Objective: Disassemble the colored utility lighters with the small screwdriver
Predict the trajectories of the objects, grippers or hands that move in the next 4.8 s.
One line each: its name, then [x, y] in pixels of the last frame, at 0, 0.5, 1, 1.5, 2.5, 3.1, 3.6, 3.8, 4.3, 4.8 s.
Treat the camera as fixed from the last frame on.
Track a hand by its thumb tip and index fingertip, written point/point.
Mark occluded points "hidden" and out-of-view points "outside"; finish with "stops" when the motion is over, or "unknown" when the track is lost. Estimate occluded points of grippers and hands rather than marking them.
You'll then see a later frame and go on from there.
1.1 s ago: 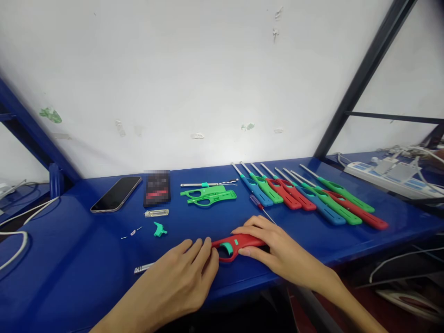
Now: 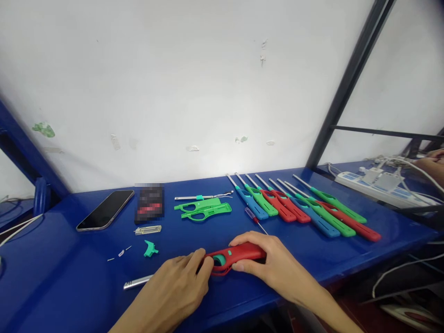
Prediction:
red utility lighter body shell: [230, 257] [230, 253] [229, 254] [229, 256] [222, 247] [223, 247] [224, 250] [223, 250] [223, 257] [224, 257]
red lighter cover shell: [233, 253] [233, 248] [232, 250] [232, 252] [224, 242] [226, 241] [227, 243] [226, 242] [225, 246] [214, 235]
metal lighter nozzle tube with wires: [146, 279] [150, 265] [140, 264] [135, 269] [152, 257] [151, 259] [150, 264] [147, 265] [138, 272] [138, 270]
teal lighter trigger: [220, 259] [219, 253] [220, 255] [220, 257] [209, 247] [210, 247] [210, 249] [209, 250] [212, 256] [213, 256]
left hand: [196, 266]/[208, 271] [193, 257]/[208, 256] [187, 255]/[199, 251] [189, 262]/[200, 245] [192, 255]/[200, 250] [194, 255]/[200, 251] [196, 259]/[203, 253] [195, 257]/[202, 252] [187, 257]/[198, 242] [188, 235]/[196, 221]
right hand: [233, 262]/[229, 248] [233, 259]/[229, 247] [233, 258]/[230, 247] [233, 261]/[230, 249] [256, 243]/[246, 220] [257, 245]/[247, 221] [258, 235]/[249, 216] [256, 234]/[247, 217] [248, 242]/[241, 222] [241, 245]/[240, 225]

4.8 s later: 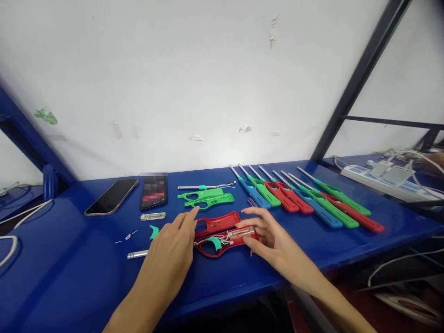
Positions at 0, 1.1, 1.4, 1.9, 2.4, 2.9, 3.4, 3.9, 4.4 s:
red utility lighter body shell: [226, 244] [231, 261] [234, 263] [235, 267] [235, 257] [232, 262] [229, 262] stops
clear lighter fuel tank: [241, 233] [237, 248] [235, 249] [235, 251] [247, 236] [231, 246] [217, 226] [162, 227] [166, 223]
metal lighter nozzle tube with wires: [144, 253] [156, 256] [159, 258] [162, 252] [161, 261] [151, 262] [161, 262] [161, 262] [139, 265]
teal lighter trigger: [216, 243] [215, 255] [215, 259] [216, 267] [218, 265] [219, 262] [214, 260] stops
small white valve lever: hidden [225, 247] [225, 252] [225, 252] [237, 237] [219, 246] [160, 236] [134, 237] [137, 236]
left hand: [191, 223]/[199, 210] [212, 254]/[218, 251] [215, 256]/[224, 256] [211, 255]/[219, 260] [214, 253]/[224, 254] [216, 250]/[220, 253] [155, 236]/[162, 238] [129, 232]/[141, 230] [183, 263]/[202, 253]
right hand: [243, 234]/[242, 214] [237, 247]/[233, 250] [239, 250]/[230, 252] [242, 250]/[233, 252] [251, 234]/[247, 235] [235, 246]/[228, 245] [213, 227]/[207, 229] [162, 219]/[162, 225] [233, 267]/[224, 253]

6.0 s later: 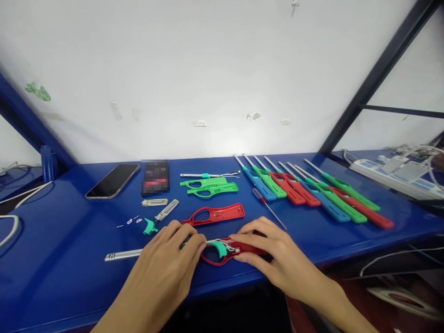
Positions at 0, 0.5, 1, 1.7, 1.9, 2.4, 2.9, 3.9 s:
red utility lighter body shell: [230, 252] [228, 249] [226, 250] [226, 250] [226, 250] [226, 250] [226, 250] [234, 189]
red lighter cover shell: [216, 215] [216, 215] [216, 215] [216, 215] [216, 215] [216, 215] [216, 215] [222, 183]
metal lighter nozzle tube with wires: [136, 253] [109, 255] [84, 259] [33, 278] [20, 284] [66, 247] [195, 179] [201, 173]
teal lighter trigger: [220, 248] [209, 235] [190, 218] [140, 191] [152, 208] [152, 210] stops
left hand: [199, 244]/[206, 246] [190, 234]/[196, 235] [166, 223]/[171, 221] [132, 222]/[140, 224] [123, 224]/[133, 228] [155, 211]/[163, 213] [234, 181]/[233, 171] [229, 204]/[231, 190]
right hand: [236, 255]/[225, 242] [237, 255]/[227, 242] [205, 238]/[201, 212] [129, 189]/[134, 187] [134, 194]/[139, 194] [194, 190]/[192, 193] [253, 235]/[246, 224] [260, 187]/[261, 180]

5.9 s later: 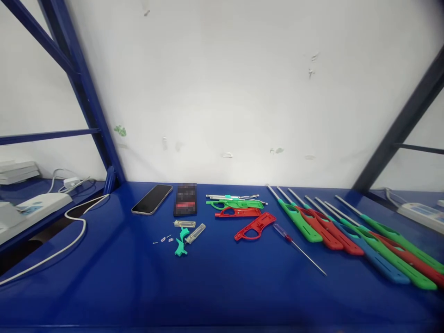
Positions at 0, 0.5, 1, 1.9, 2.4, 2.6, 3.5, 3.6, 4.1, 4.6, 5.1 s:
small screwdriver with purple and red handle: [289, 239] [289, 239] [289, 239] [332, 225] [316, 233] [317, 240] [329, 237] [322, 242] [325, 247] [318, 232] [320, 236]

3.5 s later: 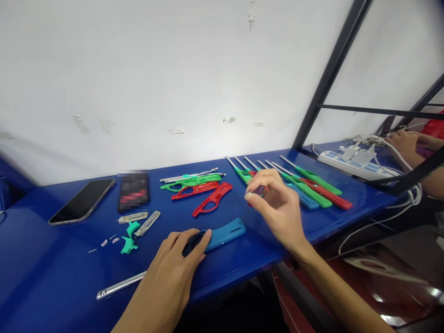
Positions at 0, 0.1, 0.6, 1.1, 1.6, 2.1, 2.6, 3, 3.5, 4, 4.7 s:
small screwdriver with purple and red handle: [255, 196] [251, 202] [254, 205] [250, 194] [251, 197] [246, 207] [245, 208] [244, 205] [246, 206] [244, 206] [246, 210]
right hand: [248, 191]/[246, 190] [248, 188]/[245, 185] [253, 189]/[248, 191] [247, 191]/[241, 184] [245, 194]/[241, 184] [250, 193]/[245, 187] [251, 193]/[245, 187] [251, 193]/[244, 186] [261, 192]/[249, 184] [246, 201]/[246, 194] [247, 216]/[244, 213]

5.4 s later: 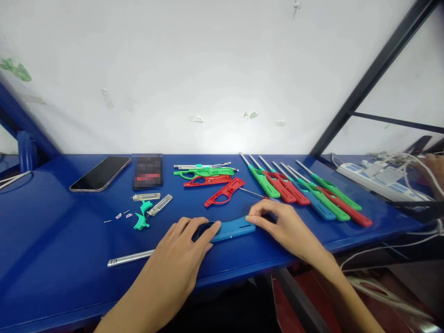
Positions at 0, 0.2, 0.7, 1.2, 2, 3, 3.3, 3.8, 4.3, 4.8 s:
small screwdriver with purple and red handle: [263, 197] [263, 197] [263, 197] [263, 197] [271, 201] [284, 204] [284, 205] [281, 201] [279, 199] [276, 196]
left hand: [205, 242]/[221, 224] [205, 242]/[222, 225] [190, 244]/[224, 230] [190, 245]/[223, 229] [199, 242]/[221, 226] [202, 243]/[222, 225] [202, 243]/[222, 226] [201, 243]/[221, 226] [198, 242]/[222, 226] [196, 243]/[222, 226]
right hand: [246, 215]/[250, 221] [246, 216]/[252, 223] [250, 221]/[258, 229] [255, 208]/[259, 213] [273, 200]/[275, 203] [293, 188]/[289, 202] [293, 189]/[288, 202] [286, 184]/[282, 195] [286, 182]/[281, 196] [283, 180]/[279, 191]

